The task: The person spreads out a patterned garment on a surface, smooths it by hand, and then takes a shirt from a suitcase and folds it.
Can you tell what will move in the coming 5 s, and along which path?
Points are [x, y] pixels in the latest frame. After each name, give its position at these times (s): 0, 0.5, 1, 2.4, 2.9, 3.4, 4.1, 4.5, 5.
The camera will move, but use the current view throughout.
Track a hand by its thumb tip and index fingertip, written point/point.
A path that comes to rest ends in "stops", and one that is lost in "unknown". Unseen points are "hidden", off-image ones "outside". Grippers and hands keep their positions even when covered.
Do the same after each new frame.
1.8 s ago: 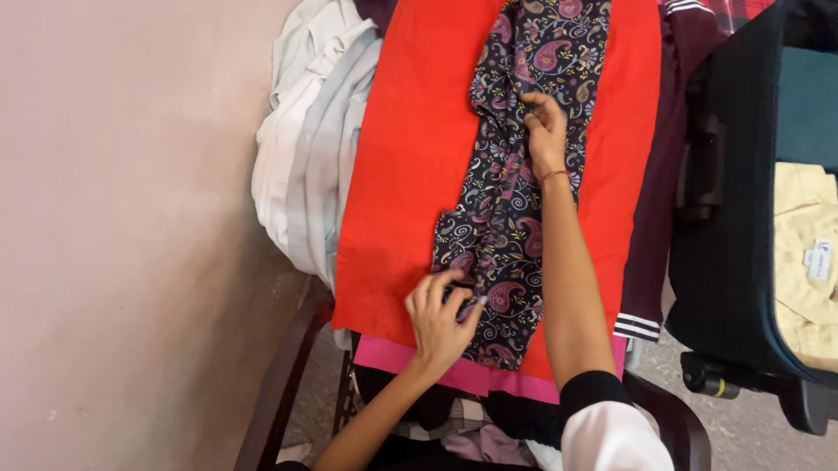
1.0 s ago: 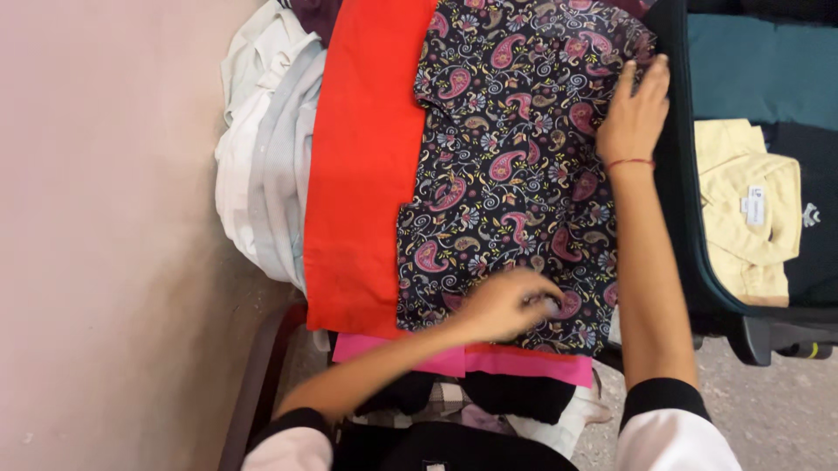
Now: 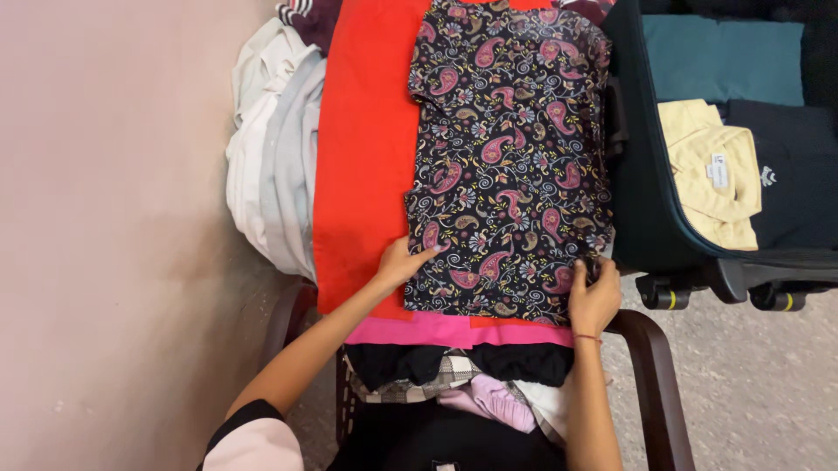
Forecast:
black paisley garment: [511, 162] [505, 181] [501, 180] [503, 179] [502, 175] [500, 168] [453, 165] [450, 167] [453, 179]
left hand: [440, 248]/[435, 245] [419, 267]/[411, 262] [415, 277]/[413, 268] [433, 290]/[426, 251] [425, 307]/[461, 262] [393, 279]/[421, 257] [304, 269]/[303, 239] [307, 252]/[283, 216] [320, 273]/[301, 268]
right hand: [580, 261]/[601, 258] [567, 298]/[594, 275] [468, 271]/[489, 264] [496, 126]/[502, 123] [503, 135]/[500, 129] [475, 81]/[477, 75] [370, 147]/[362, 114] [492, 206]/[509, 178] [546, 299]/[586, 282]

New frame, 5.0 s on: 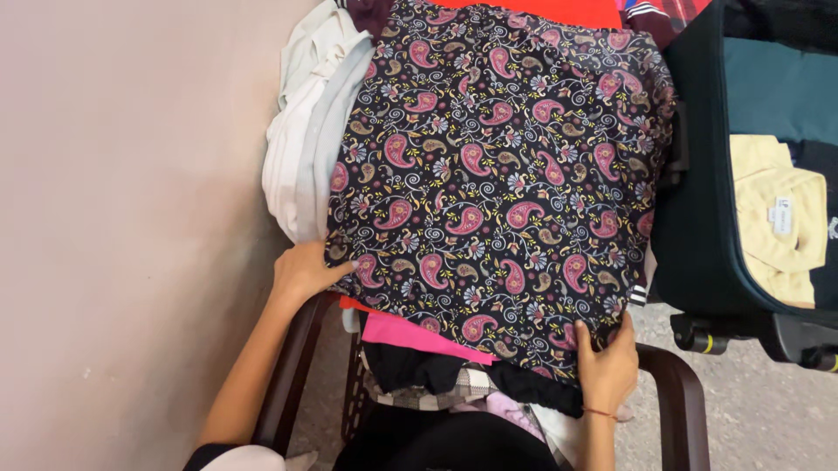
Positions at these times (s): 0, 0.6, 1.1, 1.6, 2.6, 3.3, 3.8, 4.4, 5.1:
black paisley garment: [500, 190] [512, 198] [512, 200] [511, 189] [494, 183] [481, 199] [470, 175] [464, 185] [477, 187]
left hand: [351, 269]/[331, 261] [353, 270]/[350, 279] [436, 280]/[434, 243] [416, 280]/[427, 269] [255, 238]/[252, 221] [355, 70]/[340, 65] [300, 34]/[285, 14] [401, 143]/[384, 109] [329, 245]/[293, 212]
right hand: [580, 327]/[625, 315] [679, 348]/[678, 334] [551, 280]/[581, 254] [533, 260]/[553, 234] [542, 242]/[559, 219] [529, 148]/[533, 139] [527, 144]/[530, 136] [527, 148]/[531, 141] [532, 249]/[543, 216]

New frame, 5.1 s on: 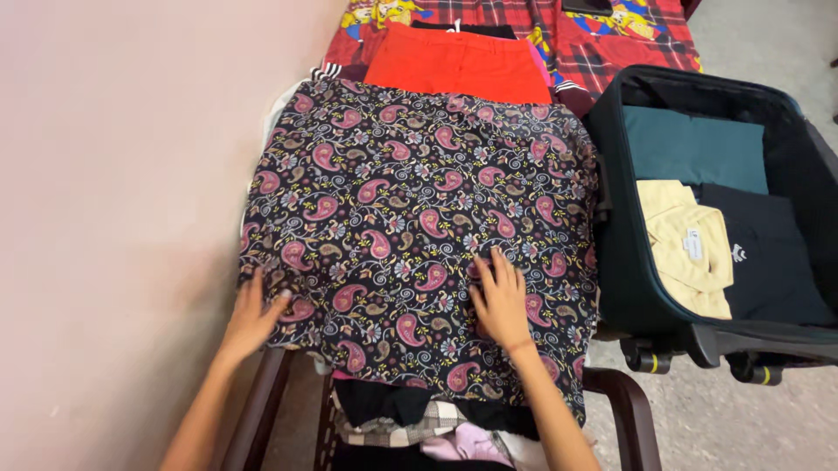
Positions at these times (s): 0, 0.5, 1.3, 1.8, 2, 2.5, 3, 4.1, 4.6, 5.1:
black paisley garment: [422, 235] [421, 242] [452, 258] [486, 243] [498, 239] [493, 253] [503, 258] [505, 255] [501, 266] [431, 294]
left hand: [287, 294]/[255, 266] [249, 272]/[256, 273] [363, 302]/[362, 284] [377, 332]/[382, 317] [373, 312]/[378, 299] [393, 169]/[418, 149] [403, 213]/[434, 188] [467, 137]/[457, 133] [449, 199]/[439, 185] [326, 297]/[314, 281]
right hand: [473, 288]/[480, 257] [477, 381]/[482, 360] [352, 352]/[371, 299] [523, 309]/[526, 300] [553, 320]/[553, 310] [489, 351]/[500, 357] [575, 384]/[574, 373] [510, 360]/[535, 359] [528, 373]/[536, 358] [528, 344]/[529, 328]

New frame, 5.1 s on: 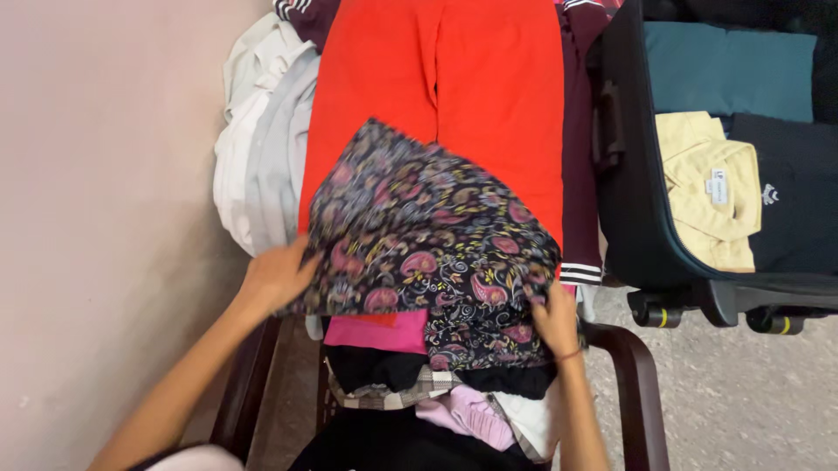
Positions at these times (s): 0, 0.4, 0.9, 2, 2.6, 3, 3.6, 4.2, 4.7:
black paisley garment: [432, 249] [392, 334] [423, 267] [433, 152] [442, 152] [444, 156] [439, 153] [433, 148] [435, 158]
left hand: [319, 257]/[306, 240] [298, 374]/[287, 357] [238, 208]/[237, 192] outside [353, 245]/[340, 205] [324, 237]/[268, 203] [300, 225]/[278, 202] [283, 201]/[291, 199] [336, 245]/[348, 249]
right hand: [537, 296]/[538, 279] [507, 285]/[510, 263] [627, 211]/[636, 203] [567, 29]/outside [556, 275]/[578, 252] [570, 296]/[597, 286] [552, 282]/[580, 283] [547, 298]/[559, 287] [592, 287]/[584, 293]

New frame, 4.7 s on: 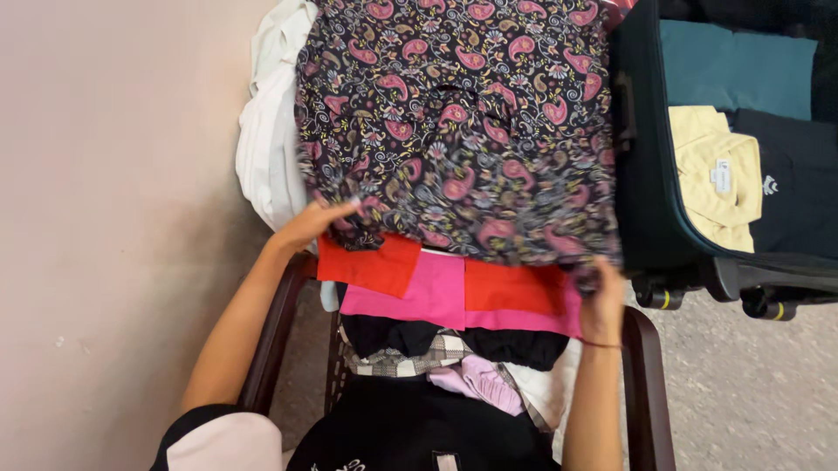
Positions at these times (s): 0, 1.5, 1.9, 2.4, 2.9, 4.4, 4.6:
black paisley garment: [456, 124] [437, 150] [448, 156] [453, 157] [444, 168] [448, 195] [448, 195]
left hand: [358, 203]/[367, 211] [303, 225]/[291, 211] [284, 238]/[249, 252] [287, 239]/[272, 234] [263, 281]/[274, 247] [377, 234]/[386, 192] [377, 233]/[386, 191]
right hand: [599, 256]/[591, 262] [491, 271]/[496, 256] [643, 311]/[643, 299] [603, 290]/[634, 271] [595, 324]/[610, 309] [516, 244]/[534, 219] [516, 244]/[534, 219]

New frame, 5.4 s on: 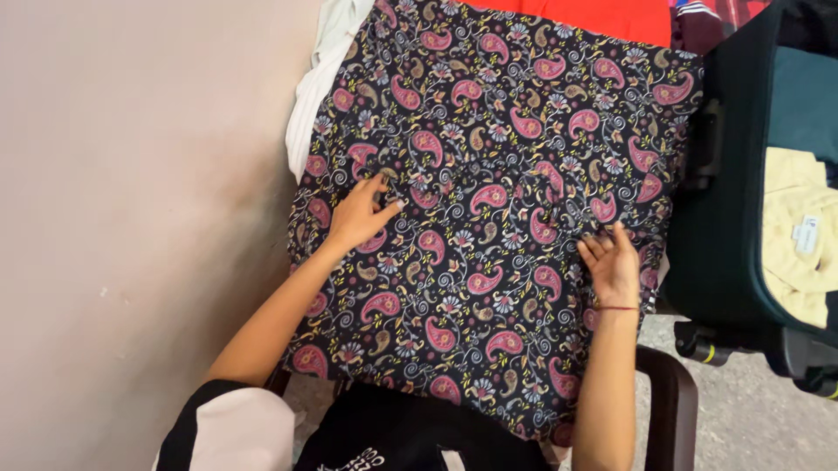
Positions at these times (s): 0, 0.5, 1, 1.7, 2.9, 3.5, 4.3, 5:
black paisley garment: [487, 216] [478, 209] [478, 201] [473, 148] [478, 180] [479, 180] [486, 191] [480, 196]
left hand: [398, 208]/[379, 177] [378, 138]/[392, 158] [400, 76]/[396, 105] outside [349, 155]/[304, 127] [345, 132]/[322, 133] [358, 101]/[334, 104] [311, 169]/[293, 121]
right hand: [619, 228]/[605, 231] [617, 217]/[598, 213] [641, 109]/[633, 118] outside [620, 271]/[659, 273] [615, 264]/[622, 270] [634, 247]/[659, 237] [668, 312]/[659, 289]

